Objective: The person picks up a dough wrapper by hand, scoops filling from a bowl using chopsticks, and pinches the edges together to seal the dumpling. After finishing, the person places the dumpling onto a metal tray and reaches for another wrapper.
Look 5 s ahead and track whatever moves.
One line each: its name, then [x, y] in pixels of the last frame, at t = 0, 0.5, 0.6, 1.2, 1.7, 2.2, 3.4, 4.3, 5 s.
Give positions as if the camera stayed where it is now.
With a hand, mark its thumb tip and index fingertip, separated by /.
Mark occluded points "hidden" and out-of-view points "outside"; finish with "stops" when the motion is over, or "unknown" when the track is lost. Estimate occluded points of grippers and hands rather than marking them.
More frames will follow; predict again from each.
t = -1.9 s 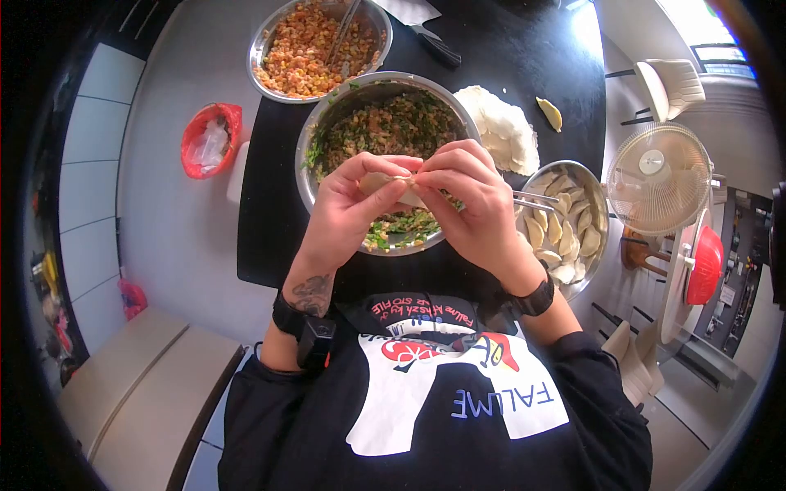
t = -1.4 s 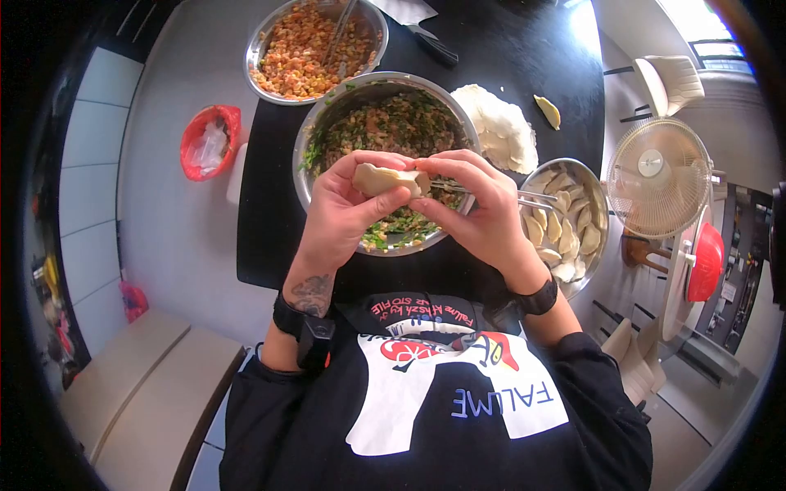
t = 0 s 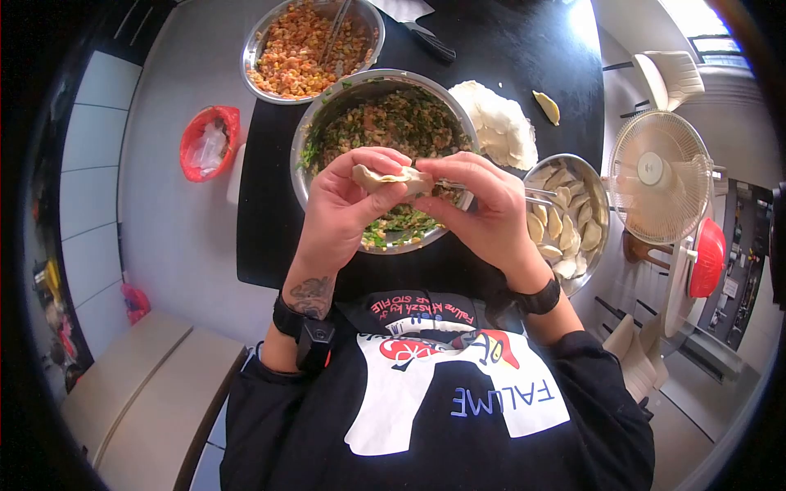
pale crescent dumpling: [389, 179] [391, 180] [392, 181] [394, 184] [391, 185] [397, 192] hidden [404, 184] [418, 186]
left hand: [400, 191]/[396, 169] [408, 196]/[403, 176] [410, 197]/[405, 177] [415, 198]/[407, 166] [420, 198]/[412, 164] [432, 205]/[416, 151] [372, 144]/[443, 147] [393, 188]/[410, 132] [405, 186]/[419, 135]
right hand: [424, 196]/[425, 169] [435, 191]/[432, 172] [434, 192]/[432, 178] [429, 175]/[434, 188] [423, 200]/[422, 182] [419, 201]/[416, 179] [412, 193]/[411, 181] [450, 188]/[452, 166] [453, 200]/[451, 172]

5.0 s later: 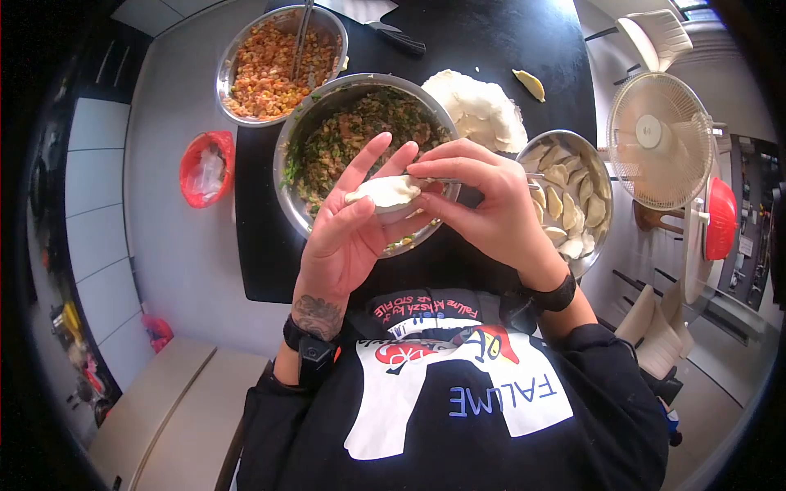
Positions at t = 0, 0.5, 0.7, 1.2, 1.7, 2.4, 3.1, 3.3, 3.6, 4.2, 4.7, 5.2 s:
pale crescent dumpling: [386, 191] [399, 191] [386, 185] [482, 140] [469, 160] [529, 40] [518, 50] stops
round dough wrapper: hidden hidden hidden hidden hidden hidden hidden hidden hidden hidden [491, 127] [525, 115]
left hand: [367, 196]/[385, 138] [390, 211]/[383, 176] [378, 200]/[372, 180] [467, 149]/[468, 124] [460, 161]/[463, 133] [409, 150]/[392, 105] [355, 143]/[350, 125] [341, 149]/[337, 130] [345, 154]/[342, 131] [338, 203]/[337, 174] [337, 207]/[337, 180] [336, 207]/[336, 180]
right hand: [426, 200]/[418, 172] [434, 200]/[432, 174] [552, 130]/[551, 110] [521, 169]/[524, 125] [490, 163]/[485, 147] [538, 45]/[535, 38] [520, 50]/[518, 41] [535, 36]/[535, 27] [504, 102]/[506, 80] [493, 118]/[505, 104] [500, 112]/[507, 114] [535, 100]/[532, 100]

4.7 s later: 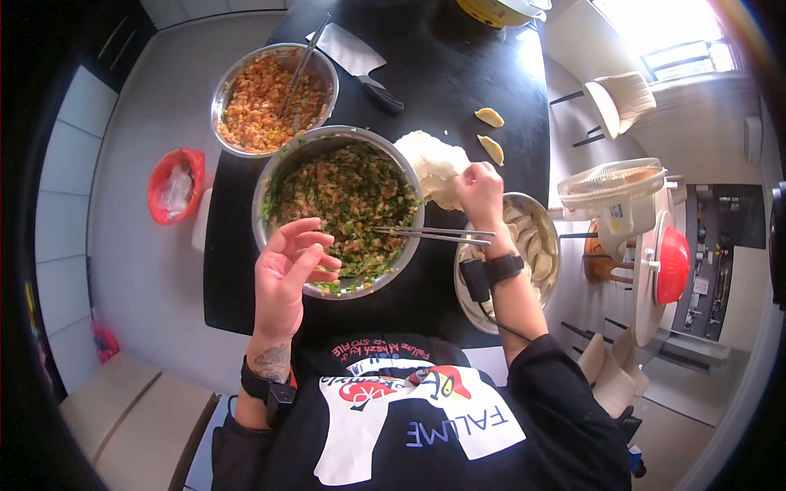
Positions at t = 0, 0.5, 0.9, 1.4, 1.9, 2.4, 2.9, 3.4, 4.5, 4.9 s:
round dough wrapper: [452, 188] [483, 177] [459, 173] [276, 224] [276, 225] [282, 232] [286, 229] [288, 228] [282, 226] [310, 228]
pair of metal chopsticks: [434, 233] [434, 233] [434, 233] [434, 233] [439, 228] [459, 210] [447, 197] [440, 202] [414, 192] [405, 207]
left hand: [315, 246]/[316, 222] [313, 246]/[315, 222] [344, 228]/[357, 197] [257, 225]/[274, 203] [242, 220]/[269, 202] [253, 225]/[276, 208] [257, 222]/[279, 205] [260, 220]/[281, 204] [256, 221]/[278, 204] [284, 220]/[304, 205]
right hand: [462, 174]/[468, 177] [494, 165]/[491, 164] [492, 156]/[467, 150] [503, 228]/[496, 194] [421, 216]/[419, 226] [447, 202]/[450, 208] [452, 177]/[442, 187] [474, 182]/[457, 190] [446, 168]/[429, 178] [448, 175]/[424, 188]

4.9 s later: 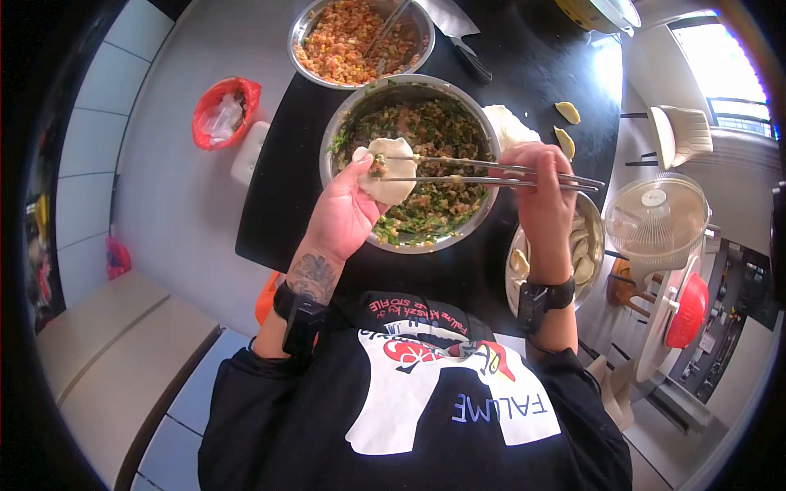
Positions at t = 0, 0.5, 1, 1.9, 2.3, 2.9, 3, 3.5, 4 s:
round dough wrapper: [387, 171] [367, 163] [377, 164] [394, 165] [404, 171] [371, 162] [370, 162] [368, 162] hidden
pair of metal chopsticks: [494, 173] [496, 157] [494, 160] [524, 185] [514, 187] [513, 193] [505, 194] [494, 191] [485, 184]
left hand: [362, 155]/[384, 146] [350, 154]/[363, 140] unknown
right hand: [549, 153]/[523, 159] [519, 139]/[506, 144] [528, 144]/[510, 147] [542, 170]/[526, 169] [555, 168]/[534, 177] [532, 170]/[519, 177] [520, 171]/[508, 178] [528, 170]/[511, 176] [517, 160]/[496, 170]

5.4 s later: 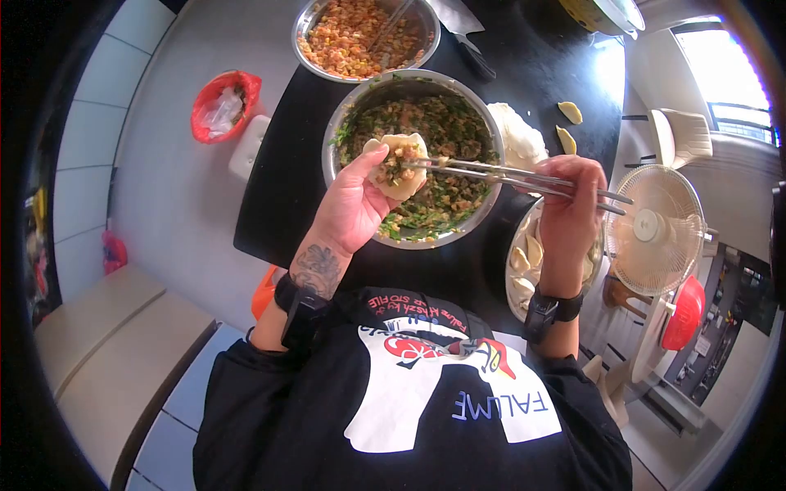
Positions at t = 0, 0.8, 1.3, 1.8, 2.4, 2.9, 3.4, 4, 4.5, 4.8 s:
round dough wrapper: [398, 166] [392, 163] [405, 172] [426, 193] [427, 191] [436, 199] [435, 216] [442, 209] [431, 209] [433, 210]
pair of metal chopsticks: [516, 179] [509, 195] [446, 221] [448, 229] stops
left hand: [381, 146]/[400, 140] [367, 147]/[386, 138] [382, 156]/[401, 147] [422, 180]/[441, 173] [438, 196]/[454, 177] [443, 217]/[458, 203] [445, 243]/[461, 203] [443, 234]/[459, 188] [444, 224]/[456, 182] [444, 226]/[458, 180]
right hand: [591, 167]/[561, 167] [516, 204]/[513, 194] [464, 236]/[450, 220] [443, 218]/[441, 204] [448, 189]/[451, 180] [447, 201]/[448, 185] [449, 220]/[450, 191] [458, 224]/[466, 187] [455, 211]/[458, 192] [457, 212]/[459, 197]

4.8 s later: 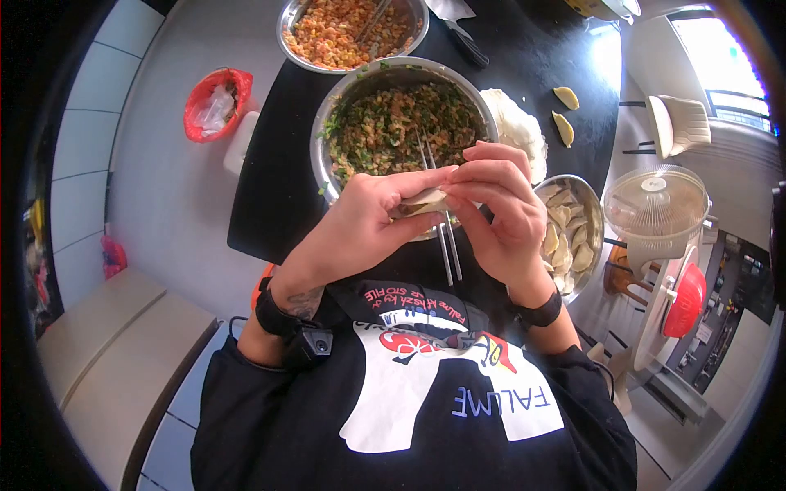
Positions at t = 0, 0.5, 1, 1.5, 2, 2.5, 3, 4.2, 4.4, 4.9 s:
left hand: [436, 217]/[450, 169] [441, 226]/[456, 162] [435, 226]/[454, 171] [435, 224]/[451, 171] [443, 219]/[455, 175] [452, 214]/[446, 183] [439, 213]/[441, 182] [446, 218]/[455, 180] stops
right hand: [449, 202]/[451, 187] [442, 220]/[439, 196] [461, 214]/[471, 170] [466, 221]/[470, 192] [466, 210]/[474, 181] [460, 204]/[462, 187] [462, 219]/[473, 182] [458, 226]/[463, 197] [465, 227]/[471, 203] [463, 222]/[476, 195]

